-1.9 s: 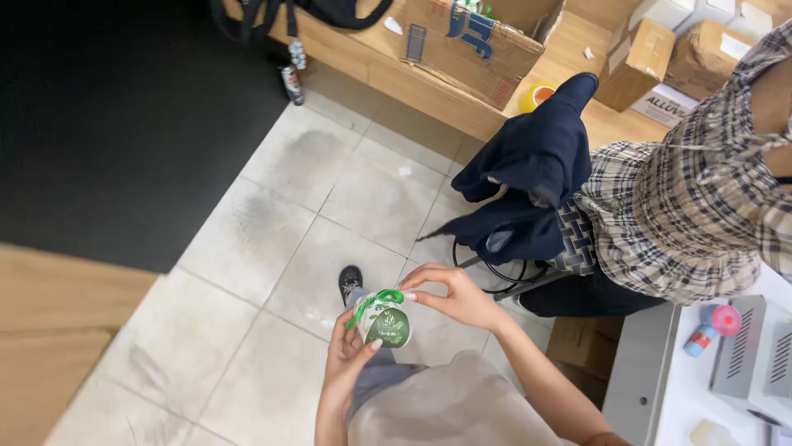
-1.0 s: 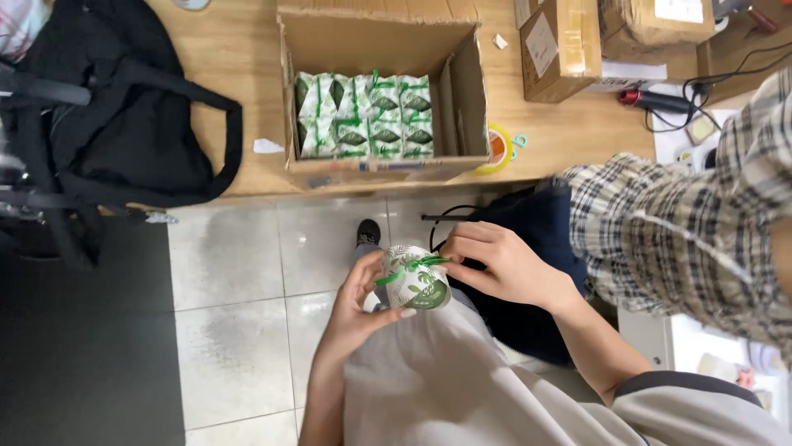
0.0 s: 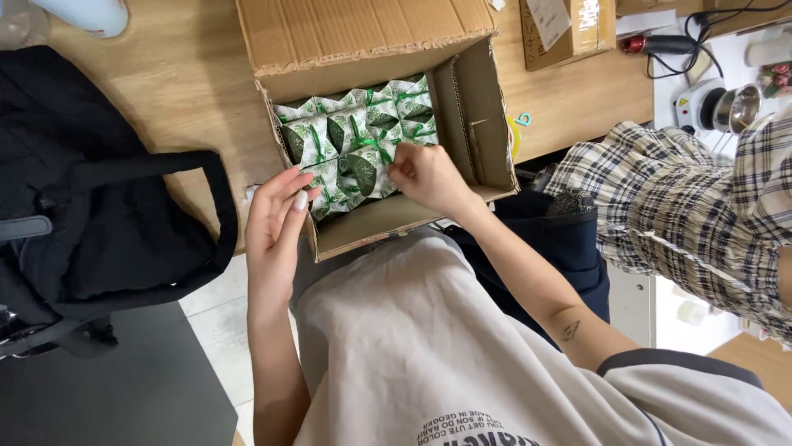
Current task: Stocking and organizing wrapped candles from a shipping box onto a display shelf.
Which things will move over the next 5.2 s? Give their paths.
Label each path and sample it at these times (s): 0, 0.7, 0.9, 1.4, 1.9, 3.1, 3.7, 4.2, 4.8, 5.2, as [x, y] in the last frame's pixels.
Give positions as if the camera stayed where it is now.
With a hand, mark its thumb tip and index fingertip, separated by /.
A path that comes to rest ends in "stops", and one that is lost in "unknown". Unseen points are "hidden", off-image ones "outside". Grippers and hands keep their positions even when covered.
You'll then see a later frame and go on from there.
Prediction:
green and white wrapped candle with ribbon: [369, 168] [389, 186] [394, 199] [379, 185] [380, 183] [352, 173] [355, 171] stops
left hand: [301, 199]/[296, 171] [374, 227]/[335, 171] [401, 225]/[384, 176] [398, 212]/[366, 185] [364, 223]/[326, 201] [303, 238]/[282, 218] [310, 229]/[294, 212] [316, 228]/[301, 211] [329, 238]/[312, 221] [339, 254]/[319, 236]
right hand: [392, 170]/[402, 171] [429, 191]/[411, 182] [419, 201]/[409, 196] [396, 193]/[417, 203] [388, 181]/[408, 187] [364, 165]/[377, 169] [367, 171]/[379, 174] [365, 170]/[384, 176] [378, 151]/[368, 114] [396, 150]/[390, 106]

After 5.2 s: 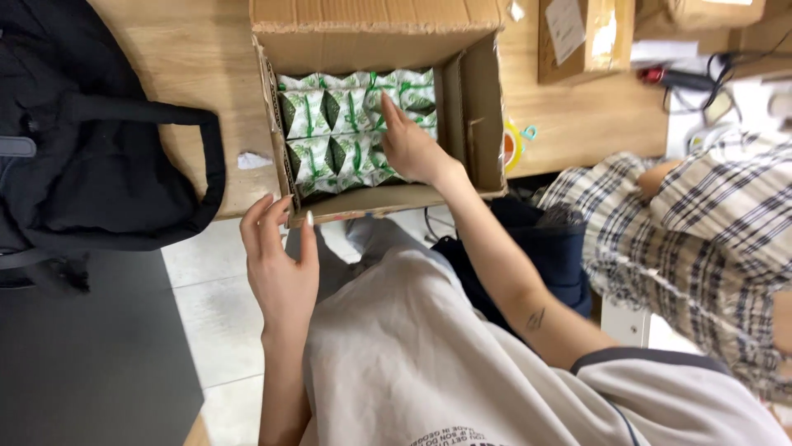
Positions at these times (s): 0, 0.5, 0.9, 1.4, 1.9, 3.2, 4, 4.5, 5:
left hand: [304, 223]/[286, 200] [305, 245]/[292, 221] [219, 320]/[214, 293] outside/[352, 437] outside outside outside outside outside
right hand: [388, 138]/[387, 92] [441, 177]/[433, 146] [358, 300]/[358, 278] outside outside outside outside outside outside

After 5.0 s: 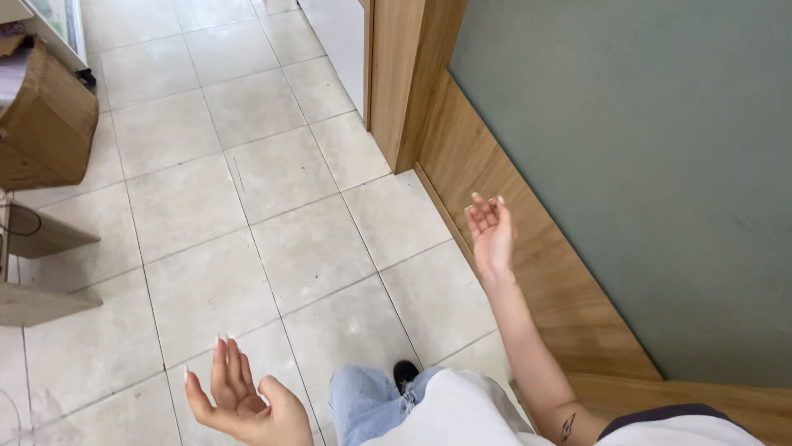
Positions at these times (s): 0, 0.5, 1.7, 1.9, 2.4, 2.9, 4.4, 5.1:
green and white wrapped candle with ribbon: hidden hidden outside outside outside outside outside [284, 10]
left hand: [263, 380]/[191, 367] [141, 152]/[101, 123] outside outside outside outside outside outside
right hand: [501, 204]/[492, 207] [358, 100]/[351, 103] outside outside outside outside outside outside

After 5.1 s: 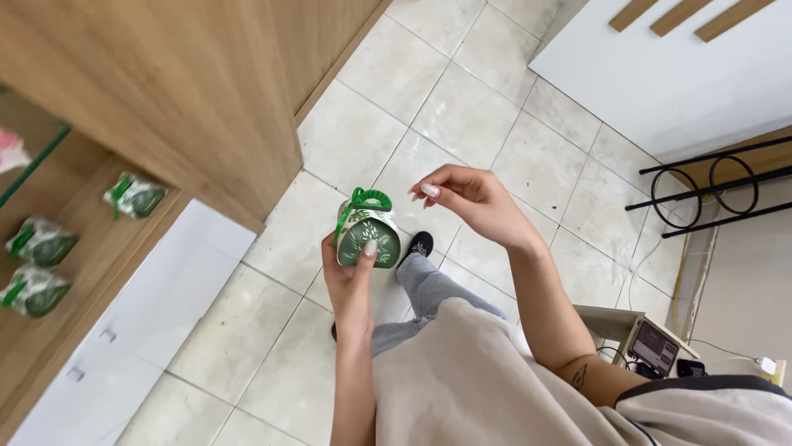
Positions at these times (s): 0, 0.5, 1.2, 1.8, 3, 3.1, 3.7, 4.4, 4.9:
green and white wrapped candle with ribbon: [368, 233] [479, 120] outside outside outside outside outside outside outside
left hand: [367, 243]/[350, 226] [536, 71]/[510, 61] outside outside outside outside outside outside outside
right hand: [432, 187]/[419, 188] [614, 34]/[598, 40] outside outside outside outside outside outside outside

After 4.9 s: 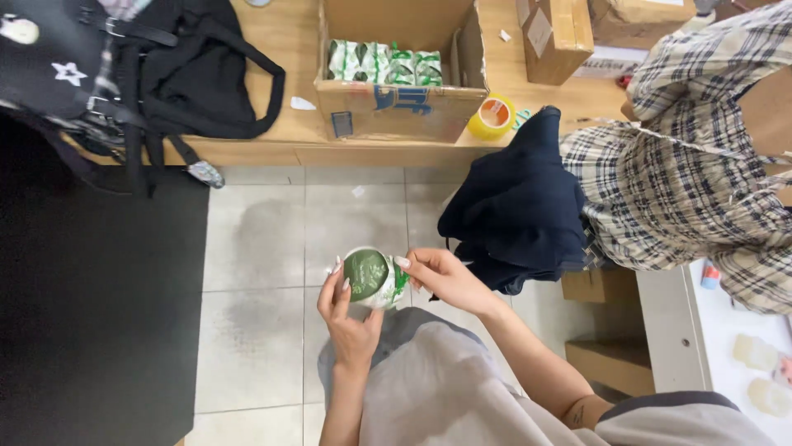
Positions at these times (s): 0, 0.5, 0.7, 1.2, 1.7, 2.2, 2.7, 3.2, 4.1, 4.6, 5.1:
green and white wrapped candle with ribbon: [374, 278] [415, 101] outside [407, 25] [420, 18] [410, 20] [392, 31] [391, 32] [391, 34] [393, 34] outside
left hand: [379, 291]/[346, 283] [393, 155]/[370, 120] [365, 97]/[349, 62] [360, 43]/[360, 23] [410, 98]/[410, 89] [404, 101]/[403, 89] [408, 102]/[407, 94] [416, 92]/[408, 81] [421, 91]/[411, 80] [417, 91]/[405, 77] [407, 58]/[398, 47]
right hand: [402, 261]/[413, 284] [437, 101]/[446, 121] [440, 7]/[447, 30] [415, 24]/[423, 33] [432, 22]/[439, 30] [419, 21]/[426, 28] [402, 31]/[409, 38] [394, 32]/[406, 41] [400, 39]/[407, 40] [393, 39]/[405, 42] outside

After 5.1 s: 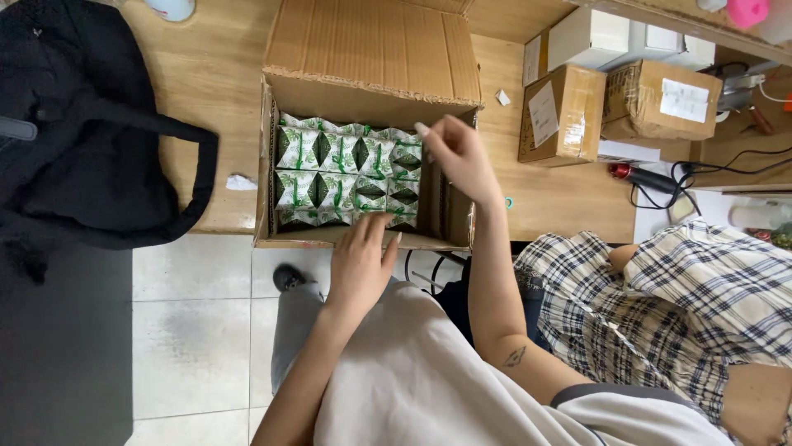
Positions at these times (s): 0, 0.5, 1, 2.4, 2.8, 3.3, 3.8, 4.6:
left hand: [396, 239]/[386, 217] [285, 405]/[256, 376] outside outside outside outside outside outside
right hand: [422, 130]/[431, 147] [221, 340]/[211, 389] outside outside outside outside outside outside

